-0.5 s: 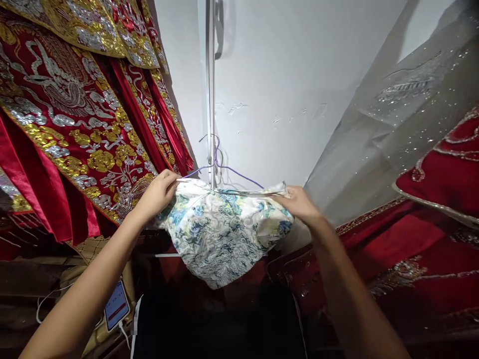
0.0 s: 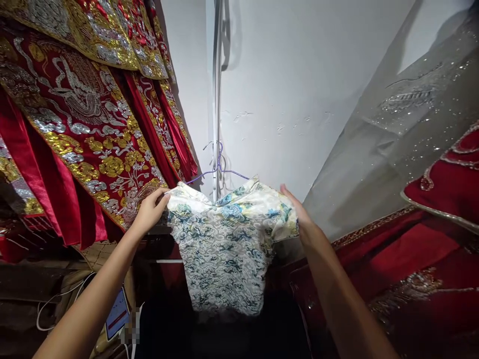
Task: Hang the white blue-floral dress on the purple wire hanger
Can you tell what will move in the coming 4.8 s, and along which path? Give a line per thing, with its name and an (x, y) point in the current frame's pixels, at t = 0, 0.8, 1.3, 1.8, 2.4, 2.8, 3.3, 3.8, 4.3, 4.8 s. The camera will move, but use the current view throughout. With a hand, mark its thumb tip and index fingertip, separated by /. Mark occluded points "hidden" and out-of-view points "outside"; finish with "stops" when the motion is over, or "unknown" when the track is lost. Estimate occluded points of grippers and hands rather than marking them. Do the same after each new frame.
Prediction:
white blue-floral dress: (223, 242) (209, 293) (180, 294) (216, 240) (231, 237) (219, 242) (217, 239) (215, 231) (215, 220) (223, 233)
purple wire hanger: (218, 173) (205, 238) (192, 244) (198, 178) (216, 197) (202, 191) (202, 177) (211, 176) stops
left hand: (171, 195)/(173, 194) (225, 271)/(220, 251) (167, 269)/(172, 275) (162, 211)/(157, 202) (221, 239)/(220, 224) (208, 235)/(202, 221) (219, 239)/(220, 224) (222, 247)/(225, 249) (225, 261)/(224, 253) (220, 191)/(205, 189)
right hand: (278, 186)/(267, 195) (230, 320)/(221, 289) (240, 242)/(243, 247) unknown

